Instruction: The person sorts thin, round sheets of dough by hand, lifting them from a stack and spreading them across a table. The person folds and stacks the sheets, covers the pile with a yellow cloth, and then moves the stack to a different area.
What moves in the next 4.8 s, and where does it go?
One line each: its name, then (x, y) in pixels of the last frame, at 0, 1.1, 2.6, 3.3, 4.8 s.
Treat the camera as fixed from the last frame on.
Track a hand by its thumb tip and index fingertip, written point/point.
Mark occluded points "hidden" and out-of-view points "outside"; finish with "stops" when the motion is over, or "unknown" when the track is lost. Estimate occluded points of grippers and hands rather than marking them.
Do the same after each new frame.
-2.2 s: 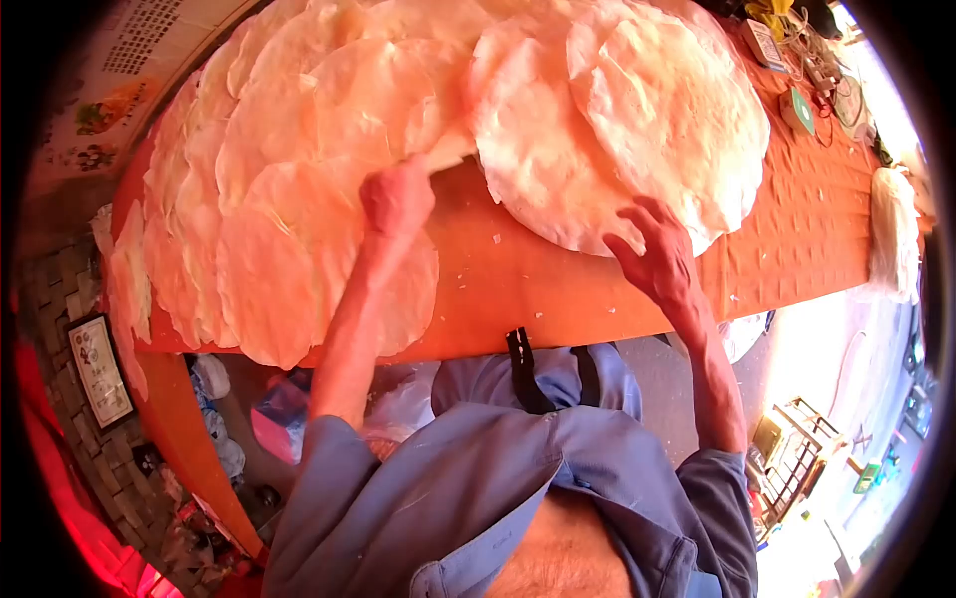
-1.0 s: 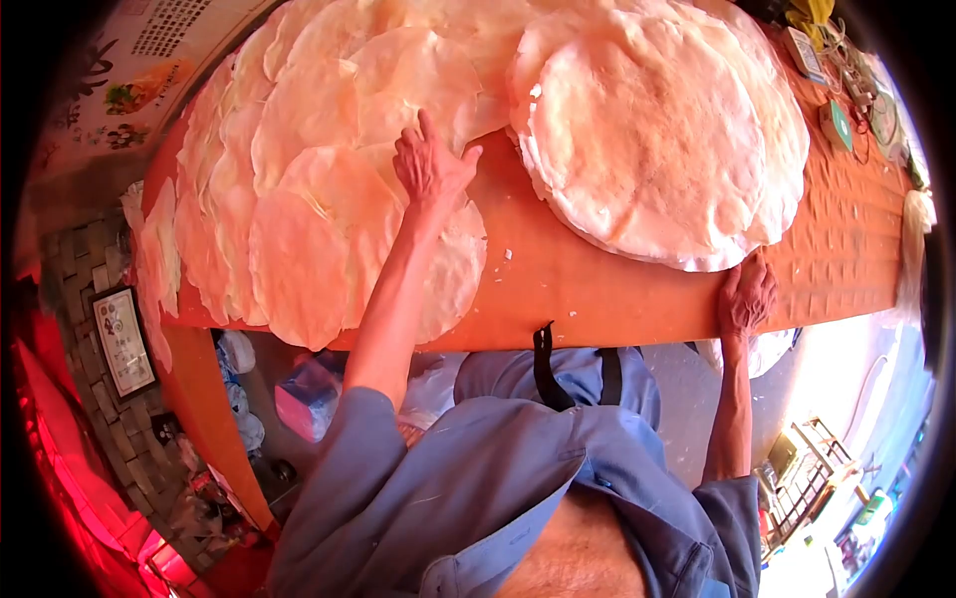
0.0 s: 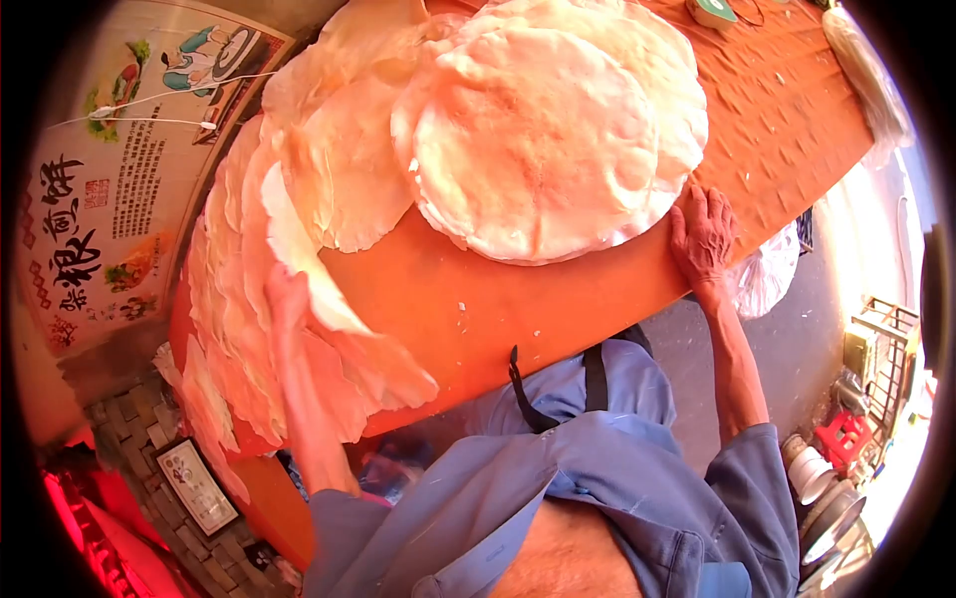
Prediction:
thin round dough sheet: (317, 284) (512, 125) hidden hidden hidden
thin round dough sheet: (356, 167) (356, 167) (551, 110) (538, 143) hidden
thin round dough sheet: hidden hidden (329, 100) (339, 91) (536, 116)
left hand: (301, 275)/(301, 263) (511, 226)/(518, 221) (417, 153)/(422, 154) (382, 131)/(381, 123) (575, 207)/(576, 192)
right hand: (679, 209)/(699, 186) (679, 213)/(696, 188) (672, 214)/(695, 185) (740, 197)/(741, 194) (723, 66)/(735, 62)

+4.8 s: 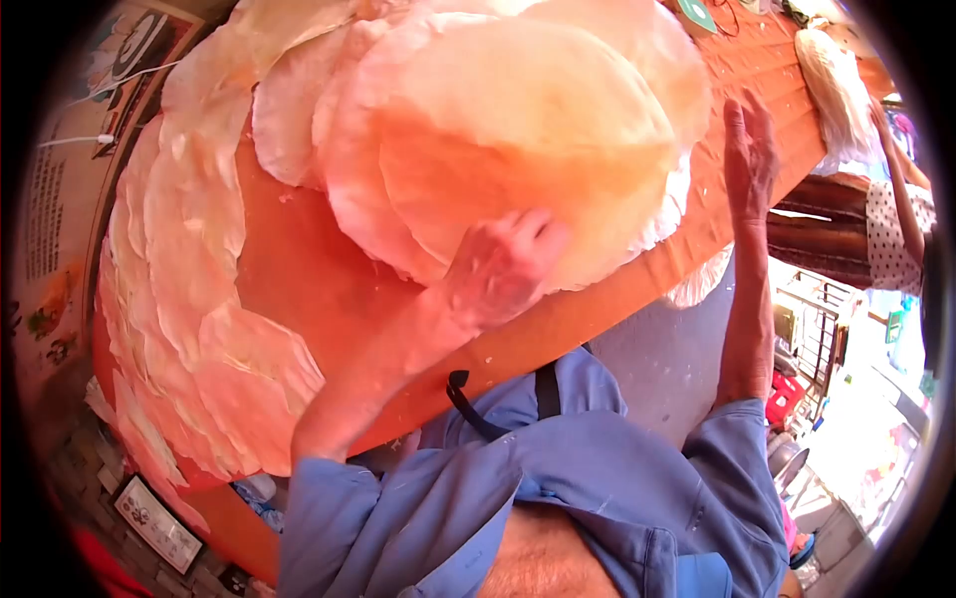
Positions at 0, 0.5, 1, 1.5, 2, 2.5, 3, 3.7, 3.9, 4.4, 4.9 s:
thin round dough sheet: (523, 149) (518, 151) (523, 135) (534, 76) (534, 76) hidden hidden hidden hidden hidden hidden
thin round dough sheet: (296, 112) (296, 112) (296, 112) (295, 103) (289, 53) (446, 120) (516, 212) stops
thin round dough sheet: hidden hidden hidden hidden hidden (255, 18) outside (428, 198) (424, 244) (440, 312) (426, 299)
left hand: (550, 252)/(553, 236) (414, 231)/(400, 205) (274, 171)/(260, 175) (262, 127)/(257, 119) (405, 31)/(404, 13) (402, 133)/(396, 116) (274, 23)/(276, 23) (441, 316)/(448, 294) (479, 368)/(474, 359) (373, 336)/(399, 285) (411, 316)/(410, 292)
right hand: (725, 104)/(732, 96) (598, 76)/(623, 81) (596, 58)/(577, 56) (519, 187)/(523, 125) (558, 148)/(568, 96) (482, 89)/(498, 36) (485, 89)/(502, 39) (540, 184)/(543, 162) (515, 203)/(517, 163) (519, 308)/(524, 259) (456, 342)/(446, 304)

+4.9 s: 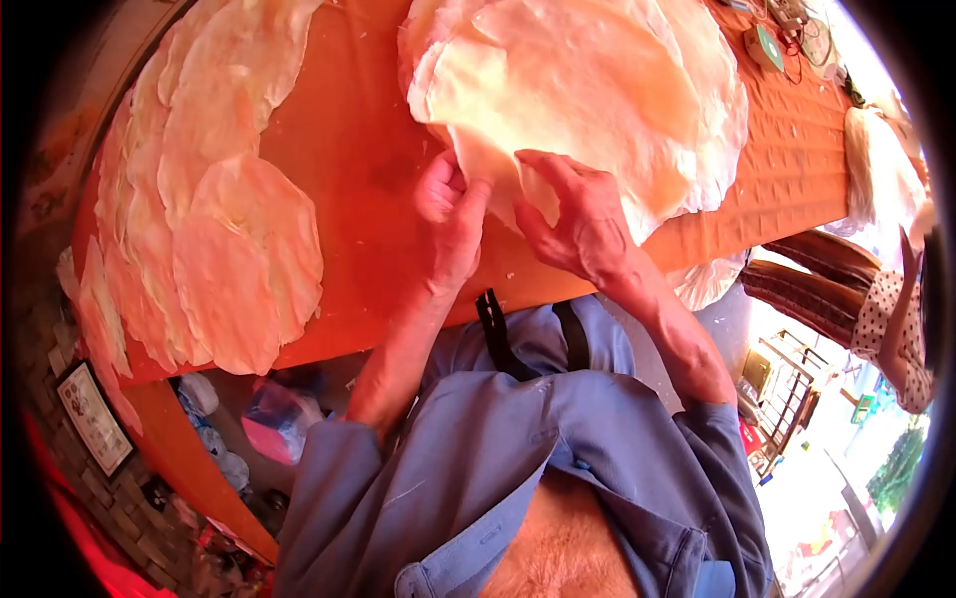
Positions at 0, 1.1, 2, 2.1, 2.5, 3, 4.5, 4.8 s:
thin round dough sheet: (556, 105) hidden outside outside (513, 16) (440, 85) stops
thin round dough sheet: (249, 263) (249, 263) (249, 263) (249, 263) (249, 263) (240, 269) (286, 256) (285, 255)

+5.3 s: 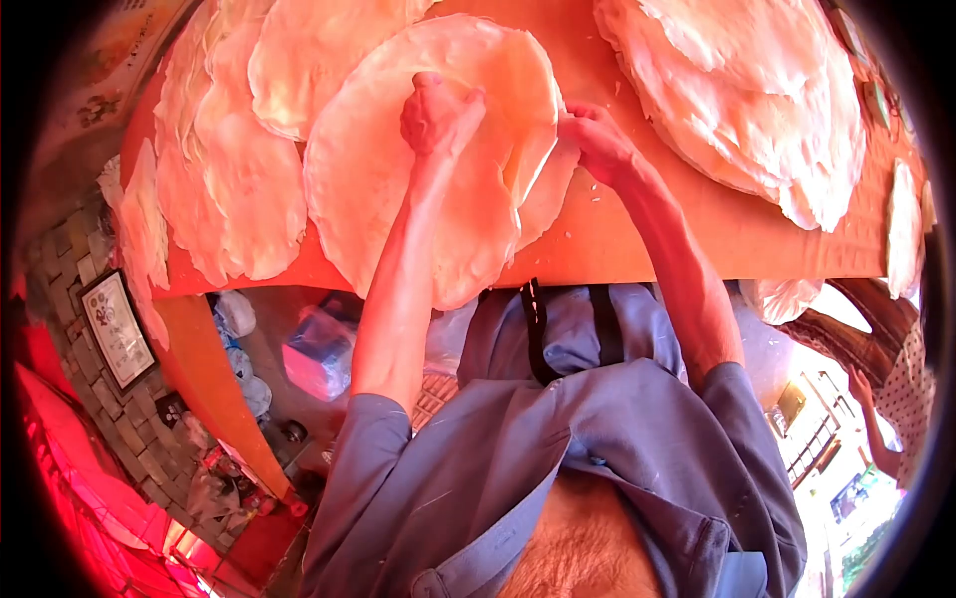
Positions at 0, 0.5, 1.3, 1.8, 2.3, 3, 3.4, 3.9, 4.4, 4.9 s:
thin round dough sheet: (433, 157) (436, 156) (430, 165) (431, 162) (417, 155) (787, 78) (765, 34) hidden hidden hidden
thin round dough sheet: hidden hidden hidden hidden hidden (463, 129) (551, 68) (796, 81) (740, 70) (740, 70)
thin round dough sheet: hidden hidden hidden hidden hidden (522, 270) (522, 270) (522, 270) (522, 270) (369, 207)
left hand: (481, 92)/(435, 83) (464, 95)/(418, 85) (470, 147)/(470, 149) (473, 140)/(469, 143) (487, 206)/(454, 151) (336, 198)/(325, 169) (433, 47)/outside outside (472, 189)/(461, 170) (375, 244)/(370, 230)
right hand: (547, 124)/(531, 117) (537, 120)/(516, 112) (531, 126)/(509, 123) (528, 126)/(507, 123) (481, 150)/(465, 134) unknown

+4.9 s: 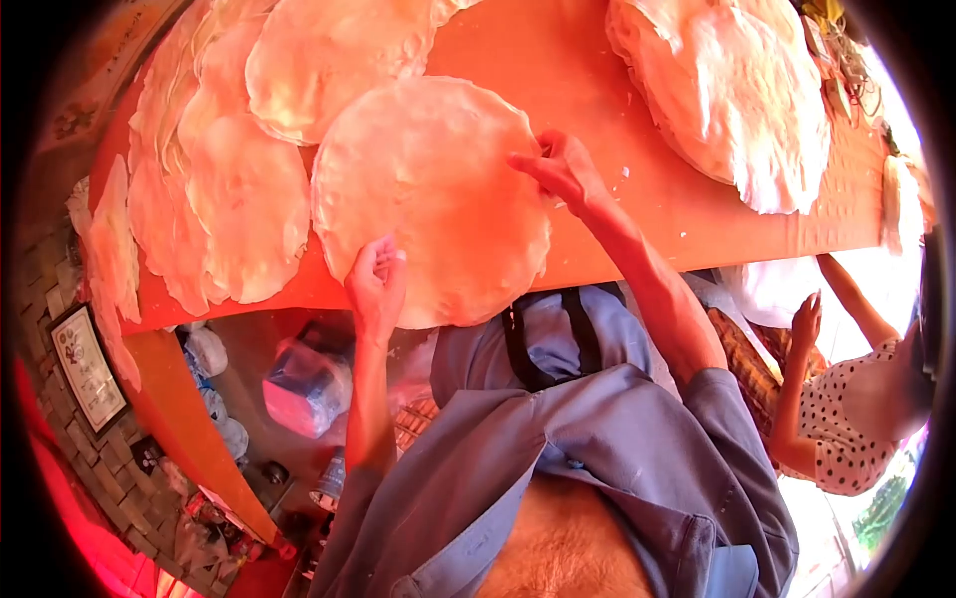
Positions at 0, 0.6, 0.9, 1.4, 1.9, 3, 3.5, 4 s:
thin round dough sheet: (430, 202) (418, 137) (457, 125) (495, 98) (498, 99) (663, 16) (756, 18) hidden
thin round dough sheet: hidden hidden hidden hidden hidden (487, 142) (504, 110) outside
left hand: (400, 253)/(392, 239) (396, 262)/(423, 256) (406, 232)/(421, 209) (457, 185)/(462, 166) (460, 186)/(456, 167) (414, 214)/(420, 202) (430, 167)/(441, 147) (425, 93)/(409, 71)
right hand: (511, 158)/(523, 154) (513, 83)/(501, 76) (587, 78)/(578, 65) (485, 218)/(490, 171) (493, 206)/(500, 176) (763, 27)/(751, 19) (577, 112)/(585, 93) (809, 16)/(795, 3)

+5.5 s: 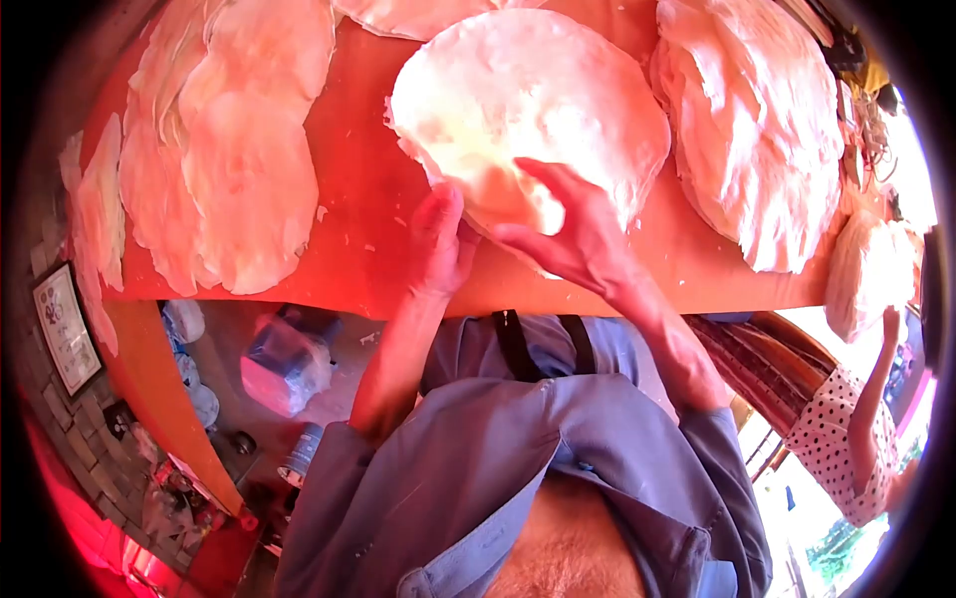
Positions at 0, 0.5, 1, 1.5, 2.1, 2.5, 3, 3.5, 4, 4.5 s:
thin round dough sheet: (526, 135) (529, 133) (758, 132) (748, 188) stops
thin round dough sheet: hidden hidden (531, 148) (583, 129) (758, 82) (765, 98) stops
thin round dough sheet: (418, 12) (418, 12) (418, 12) (418, 12) (418, 12) outside (552, 55) (543, 115) (573, 112) (616, 105)
left hand: (449, 186)/(464, 180) (450, 189)/(454, 185) (432, 192)/(435, 195) (527, 132)/(553, 131) (511, 44)/(505, 16) (480, 4)/(477, 5) (513, 230)/(518, 232) (423, 181)/(463, 148) (487, 177)/(513, 157) (509, 164)/(515, 151)
right hand: (510, 230)/(536, 160) (564, 178)/(564, 174) (852, 172)/(854, 175) (571, 153)/(568, 143) (826, 163)/(819, 160) (736, 143)/(730, 134) (617, 102)/(603, 93) (542, 215)/(562, 160) (541, 205)/(566, 150) (566, 190)/(578, 172)

